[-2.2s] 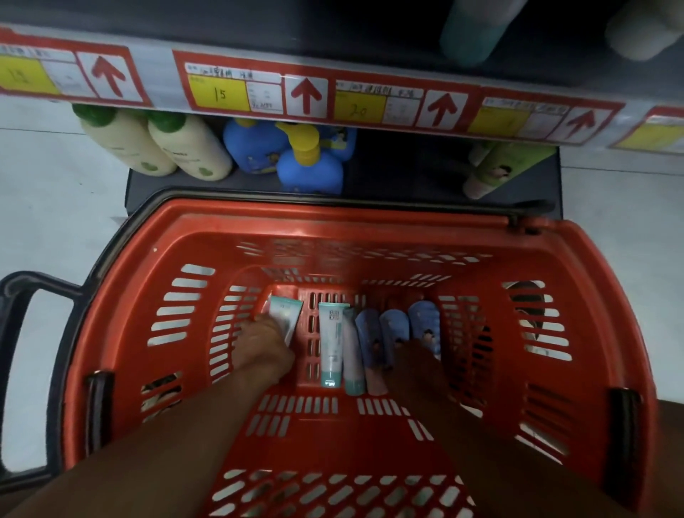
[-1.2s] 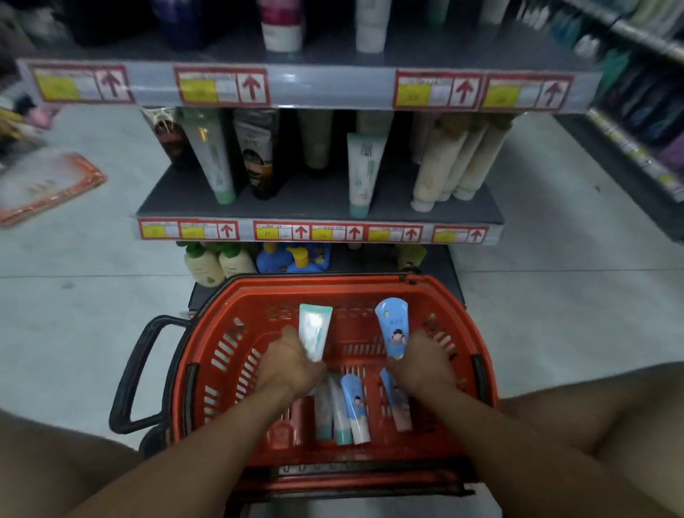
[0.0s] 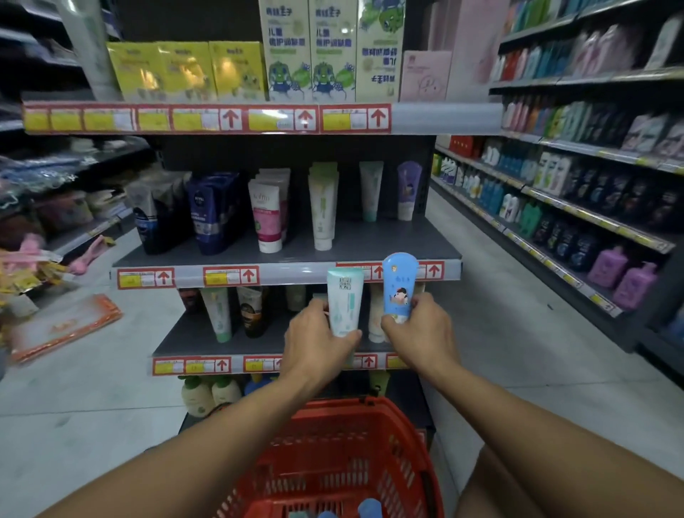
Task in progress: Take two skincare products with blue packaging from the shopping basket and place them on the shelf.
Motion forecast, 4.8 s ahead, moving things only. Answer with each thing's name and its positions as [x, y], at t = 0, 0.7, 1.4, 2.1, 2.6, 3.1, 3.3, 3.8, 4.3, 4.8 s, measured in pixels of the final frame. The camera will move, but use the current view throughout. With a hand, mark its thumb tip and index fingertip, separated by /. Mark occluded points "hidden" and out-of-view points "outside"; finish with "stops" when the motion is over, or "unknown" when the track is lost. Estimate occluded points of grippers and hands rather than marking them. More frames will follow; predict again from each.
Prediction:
white tube with teal cap: [344, 303] [372, 210] [377, 218] [378, 202] stops
blue cartoon tube: [399, 287] [422, 209] [421, 216] [415, 202] stops
left hand: [358, 330]/[335, 310] [389, 227]/[364, 212] [391, 239]/[369, 236] [389, 224]/[367, 223] [387, 220]/[367, 224] [386, 219]/[367, 225] [388, 221]/[367, 226] [386, 233]/[367, 228] [383, 229]/[380, 229] [348, 253]/[348, 250]
right hand: [384, 318]/[404, 309] [407, 231]/[428, 221] [410, 240]/[431, 236] [403, 228]/[421, 224] [405, 220]/[418, 221] [405, 219]/[417, 223] [404, 220]/[416, 225] [403, 230]/[424, 226] [407, 233]/[418, 221] [392, 249]/[402, 232]

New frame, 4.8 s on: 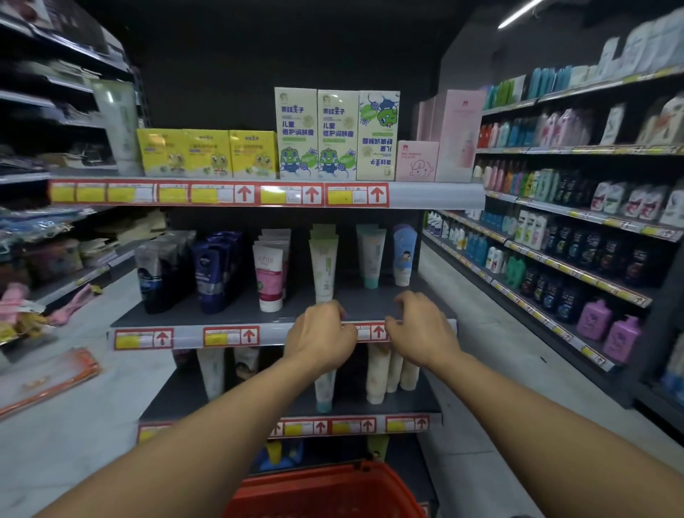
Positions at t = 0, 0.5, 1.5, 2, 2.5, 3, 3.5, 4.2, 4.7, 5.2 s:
white tube with teal cap: hidden hidden outside outside outside outside outside outside [319, 472] [363, 402]
blue cartoon tube: hidden hidden outside outside outside outside outside [377, 508] [389, 438] [430, 384]
left hand: [346, 322]/[346, 317] [326, 382]/[321, 372] outside outside outside outside outside outside [331, 514]/[308, 481] [373, 443]/[351, 409]
right hand: [388, 315]/[397, 298] [363, 381]/[369, 361] outside outside outside outside outside outside [372, 497]/[392, 486] [420, 439]/[438, 427]

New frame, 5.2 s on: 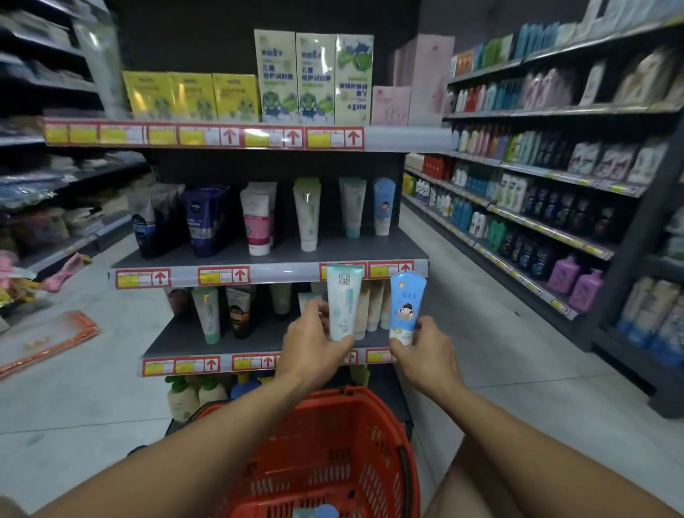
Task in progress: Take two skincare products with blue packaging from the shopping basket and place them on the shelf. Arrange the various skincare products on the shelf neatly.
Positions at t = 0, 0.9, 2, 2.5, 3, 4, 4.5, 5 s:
white tube with teal cap: [343, 303] [367, 209] [361, 209] stops
blue cartoon tube: [405, 307] [409, 220] [394, 214] [390, 210] [389, 210] [389, 204] stops
left hand: [352, 336]/[333, 311] [372, 233]/[355, 215] [369, 233]/[350, 235] [368, 228]/[349, 231] [364, 230]/[349, 232] [359, 235]/[355, 234] [340, 237]/[341, 234] [311, 271]/[313, 272]
right hand: [392, 337]/[407, 329] [397, 239]/[410, 229] [385, 237]/[396, 235] [382, 233]/[394, 232] [382, 230]/[394, 232] [394, 229]/[401, 236] [387, 238]/[392, 238] [361, 278]/[363, 283]

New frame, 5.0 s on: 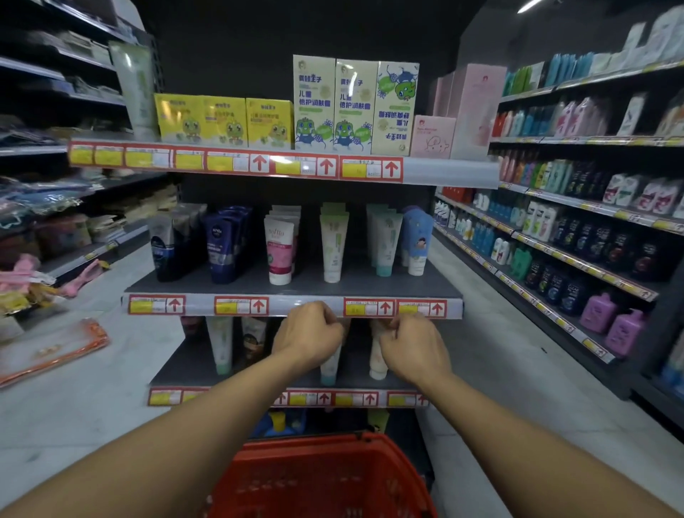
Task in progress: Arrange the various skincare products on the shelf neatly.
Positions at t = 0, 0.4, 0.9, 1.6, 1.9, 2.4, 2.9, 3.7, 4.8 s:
white tube with teal cap: hidden outside outside outside outside outside outside [329, 462] [390, 332]
blue cartoon tube: hidden outside outside outside outside outside outside [369, 454] [449, 328]
left hand: [335, 323]/[337, 323] [318, 381]/[319, 382] [304, 457]/[304, 466] outside outside outside outside [332, 487]/[311, 466] [390, 356]/[371, 331]
right hand: [389, 332]/[392, 337] [364, 393]/[369, 392] [345, 479]/[355, 480] outside outside outside outside [364, 479]/[378, 474] [429, 351]/[453, 343]

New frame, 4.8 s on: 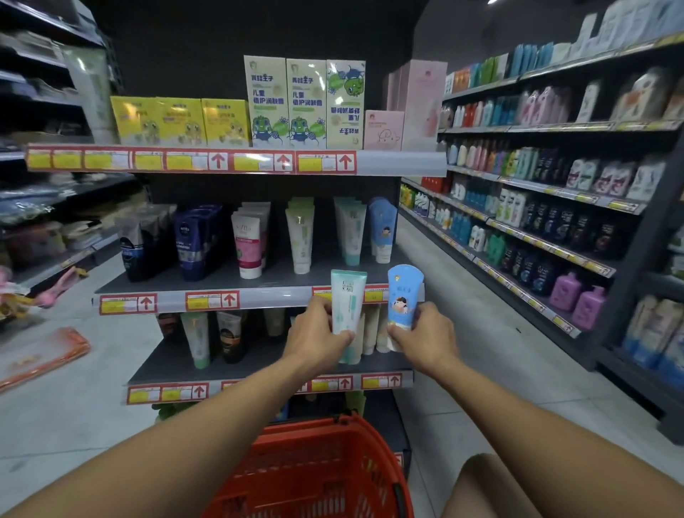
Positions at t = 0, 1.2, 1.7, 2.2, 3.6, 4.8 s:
white tube with teal cap: [346, 307] [359, 237] stops
blue cartoon tube: [402, 301] [399, 241] stops
left hand: [351, 330]/[333, 309] [370, 257]/[347, 240] [365, 261]/[347, 254] [365, 260]/[345, 255] [170, 273]/[163, 262] [147, 269]/[114, 255]
right hand: [389, 325]/[410, 316] [385, 265]/[406, 257] [384, 265]/[399, 264] [381, 261]/[400, 265] [221, 279]/[236, 268] [174, 268]/[207, 265]

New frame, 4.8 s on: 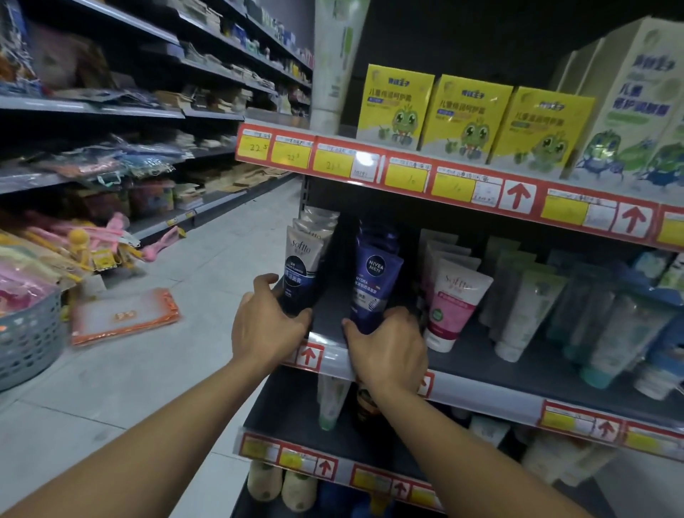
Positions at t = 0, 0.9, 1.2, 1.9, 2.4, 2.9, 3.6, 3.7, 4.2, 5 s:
left hand: [310, 305]/[273, 275] [311, 299]/[287, 287] [310, 299]/[285, 286] [293, 303]/[275, 287] [382, 341]/[383, 326] [469, 368]/[464, 351] [455, 347]/[426, 313] [453, 344]/[425, 315] [456, 343]/[426, 320] [465, 343]/[429, 322]
right hand: [346, 316]/[385, 319] [357, 317]/[386, 322] [355, 317]/[384, 323] [385, 340]/[392, 317] [484, 382]/[487, 362] [563, 399]/[564, 385] [511, 348]/[528, 356] [509, 348]/[525, 356] [512, 353]/[529, 361] [507, 349]/[528, 359]

